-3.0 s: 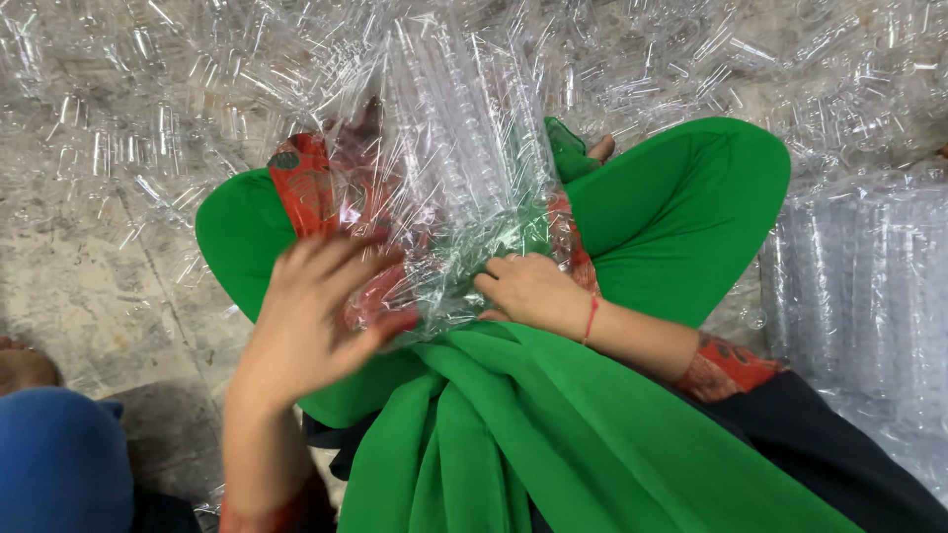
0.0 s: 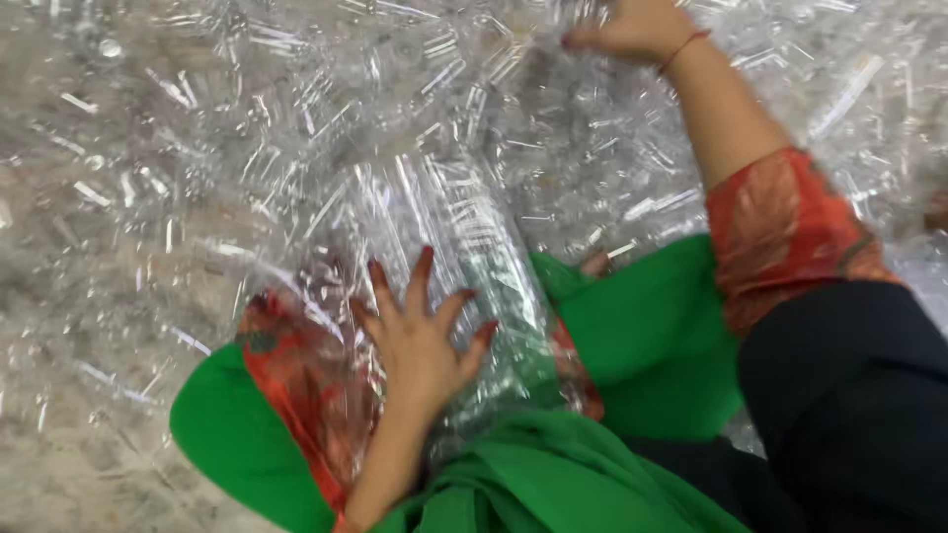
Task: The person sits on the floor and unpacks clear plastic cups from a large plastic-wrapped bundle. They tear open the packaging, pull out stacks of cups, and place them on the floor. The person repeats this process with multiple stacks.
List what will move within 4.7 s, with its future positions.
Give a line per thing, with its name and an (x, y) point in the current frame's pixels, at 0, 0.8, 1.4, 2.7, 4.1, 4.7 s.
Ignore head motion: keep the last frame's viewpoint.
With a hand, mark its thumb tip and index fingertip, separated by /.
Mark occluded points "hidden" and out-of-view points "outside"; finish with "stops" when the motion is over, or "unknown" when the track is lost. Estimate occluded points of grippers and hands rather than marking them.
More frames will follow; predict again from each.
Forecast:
clear plastic bag of stacked cups: (444, 289) (443, 309) stops
stack of clear plastic cups: hidden hidden (462, 195) (480, 200) (488, 197) (517, 191)
left hand: (489, 329)/(473, 299) (480, 234)/(464, 184) (461, 178)/(458, 141) (477, 172)/(497, 148) (507, 210)/(496, 132) (523, 236)/(516, 150)
right hand: (568, 45)/outside (546, 146)/(530, 101) (514, 201)/(509, 182) (526, 169)/(505, 181) (581, 98)/(585, 37) (573, 153)/(562, 158)

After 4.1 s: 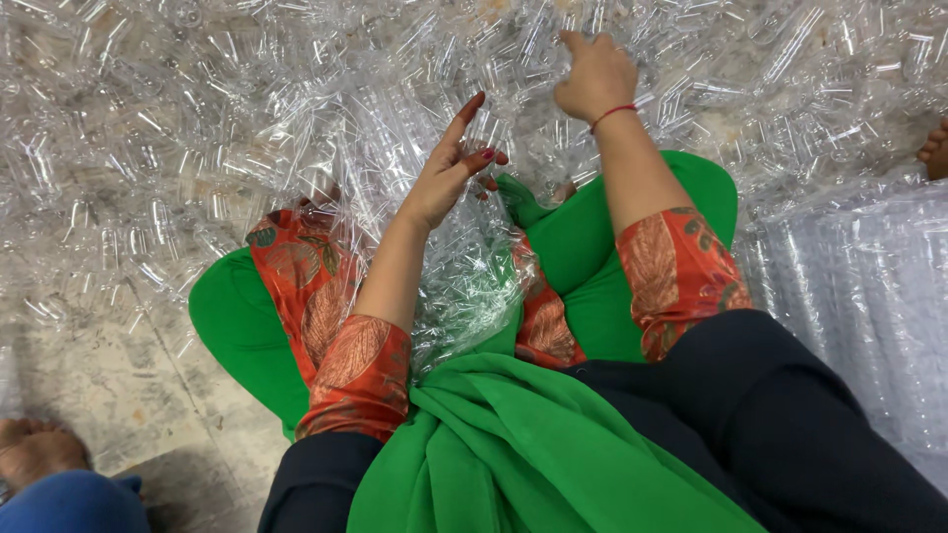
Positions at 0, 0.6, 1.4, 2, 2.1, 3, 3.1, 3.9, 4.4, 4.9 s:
stack of clear plastic cups: (474, 151) (497, 143) (479, 114) (500, 114) (504, 108) (505, 91) (505, 90) (521, 93) (516, 89) (527, 83)
left hand: (489, 160)/(479, 95) (506, 187)/(499, 114) (489, 164)/(463, 98) (496, 164)/(477, 113) (493, 159)/(468, 114) (495, 148)/(468, 102) (491, 151)/(465, 104) (497, 154)/(477, 105) stops
right hand: (566, 85)/(564, 33) (539, 100)/(532, 107) (546, 71)/(550, 37) (557, 72)/(545, 37) (571, 57)/(563, 42) (570, 73)/(553, 53) (585, 30)/(575, 10) (588, 45)/(583, 3) (563, 81)/(569, 34) outside

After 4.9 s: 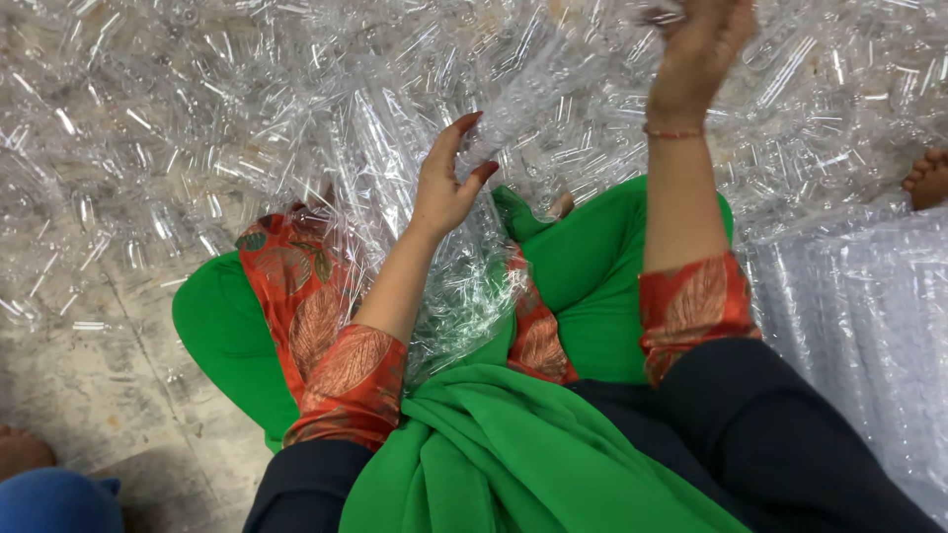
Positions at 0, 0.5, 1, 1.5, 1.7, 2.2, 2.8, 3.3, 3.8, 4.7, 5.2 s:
clear plastic bag of stacked cups: (412, 225) (412, 225) (412, 225) (417, 225) (416, 229) (416, 220) (417, 195) (421, 199) (428, 211) (424, 234) (424, 234)
stack of clear plastic cups: (526, 96) (494, 78) (475, 128) (564, 266) (550, 282) (502, 290) (420, 187) hidden hidden hidden hidden
left hand: (494, 166)/(475, 114) (488, 154)/(454, 109) (452, 237)/(414, 169) (390, 293)/(391, 270) (391, 292)/(394, 293) (385, 301)/(420, 237) (446, 327)/(461, 295) (447, 330)/(463, 288) (436, 353)/(452, 334) (363, 404)/(360, 344) (492, 133)/(472, 74)
right hand: outside (541, 82)/(533, 38) (483, 220)/(476, 154) (602, 304)/(589, 250) (643, 298)/(627, 251) (609, 370)/(586, 316) (451, 274)/(454, 208) (449, 287)/(427, 246) (423, 271)/(429, 215) (553, 67)/(571, 51) (510, 127)/(502, 95)

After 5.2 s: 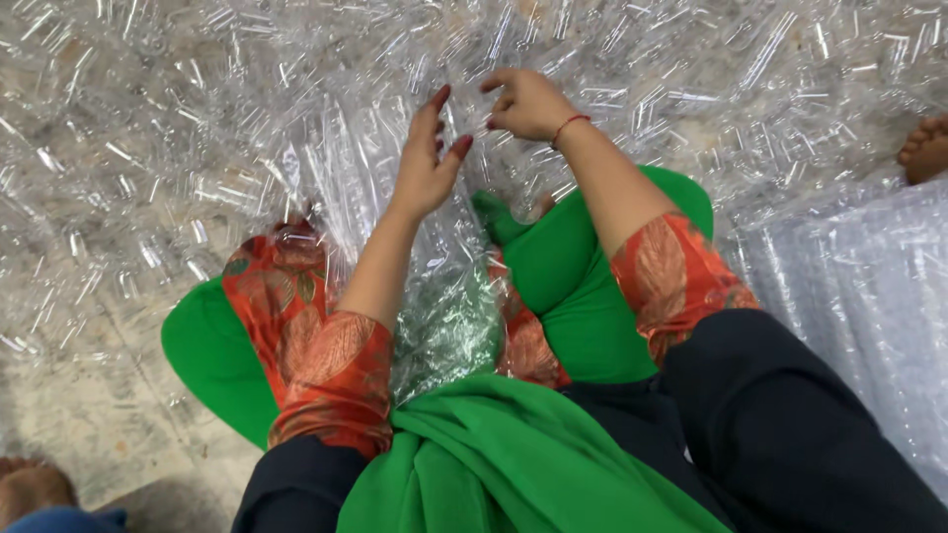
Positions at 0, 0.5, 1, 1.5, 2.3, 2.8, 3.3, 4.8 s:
stack of clear plastic cups: hidden (444, 156) (429, 139) (432, 137) (455, 176) (442, 170) (441, 154) (417, 152)
left hand: (472, 135)/(446, 78) (470, 150)/(444, 122) (420, 124)/(433, 103) (441, 128)/(437, 108) (465, 156)/(483, 153) (447, 148)/(469, 141) (426, 124)/(451, 98) (395, 117)/(416, 108)
right hand: (491, 127)/(481, 94) (479, 107)/(476, 91) (483, 135)/(478, 137) (456, 161)/(451, 159) (491, 87)/(490, 74) (454, 121)/(459, 129) (467, 102)/(451, 109) (481, 196)/(448, 125)

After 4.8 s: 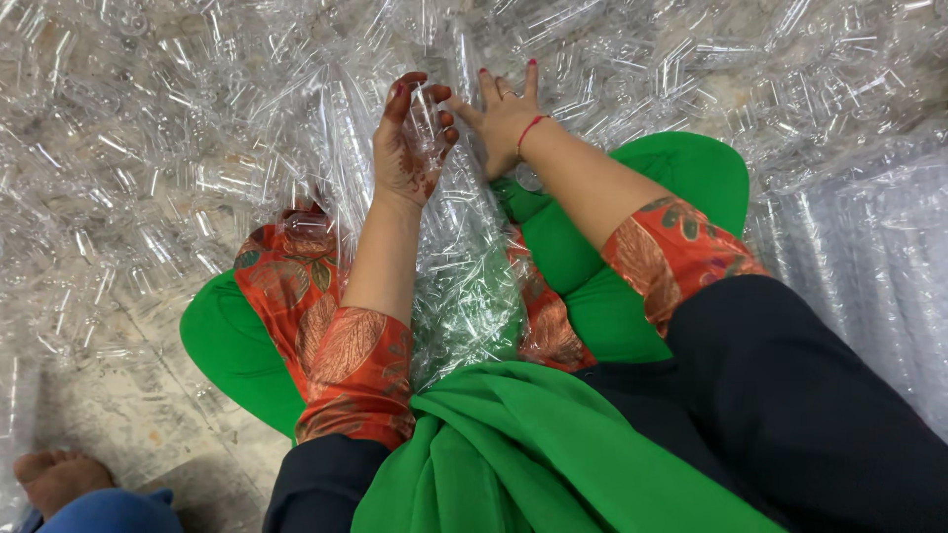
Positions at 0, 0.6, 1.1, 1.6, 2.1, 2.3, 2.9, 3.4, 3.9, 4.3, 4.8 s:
stack of clear plastic cups: (424, 126) (440, 126) (461, 150) (463, 148) (473, 152) (466, 146) (466, 147) (471, 133) (443, 116) stops
clear plastic cup: hidden (546, 46) (529, 68) (517, 75) (512, 87) (497, 70) (538, 31) (508, 33) hidden hidden hidden
left hand: (398, 88)/(419, 77) (425, 92)/(441, 56) (466, 124)/(494, 83) (454, 105)/(488, 116) (483, 126)/(501, 131) (473, 113)/(494, 120) (470, 120)/(497, 102) (468, 112)/(480, 66) (423, 88)/(435, 42) (413, 85)/(425, 40) (433, 109)/(434, 41)
right hand: (491, 168)/(453, 92) (595, 22)/(602, 6) (539, 56)/(530, 39) (542, 67)/(521, 53) (525, 51)/(515, 47) (518, 59)/(497, 25) (556, 0)/outside (494, 58)/(492, 14) (499, 73)/(493, 57) (513, 163)/(487, 125) (489, 105)/(484, 58)

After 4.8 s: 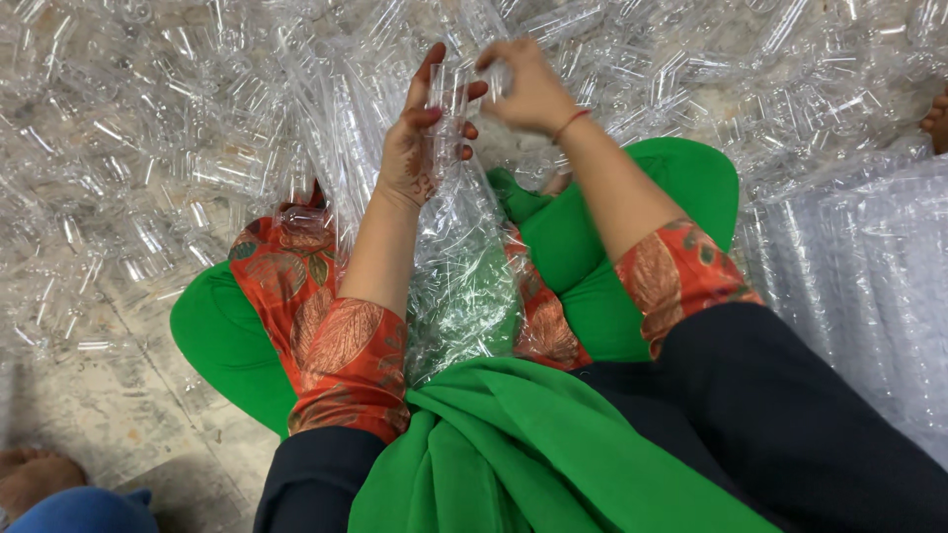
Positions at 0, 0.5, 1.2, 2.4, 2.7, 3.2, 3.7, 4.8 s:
stack of clear plastic cups: (447, 118) (462, 121) (470, 119) (477, 93) (476, 79) (470, 56) (466, 126) (425, 96)
clear plastic cup: (499, 77) (521, 42) (486, 79) hidden hidden hidden hidden hidden
left hand: (434, 110)/(436, 44) (455, 108)/(463, 56) (473, 134)/(467, 62) (495, 155)/(466, 66) (489, 155)/(463, 82) (481, 124)/(444, 63) (465, 169)/(436, 113) (449, 160)/(402, 111)
right hand: (487, 111)/(484, 65) (562, 22)/(533, 10) (505, 40)/(483, 43) (537, 22)/outside outside (482, 69)/(482, 34) (615, 40)/(606, 28) (512, 1)/outside

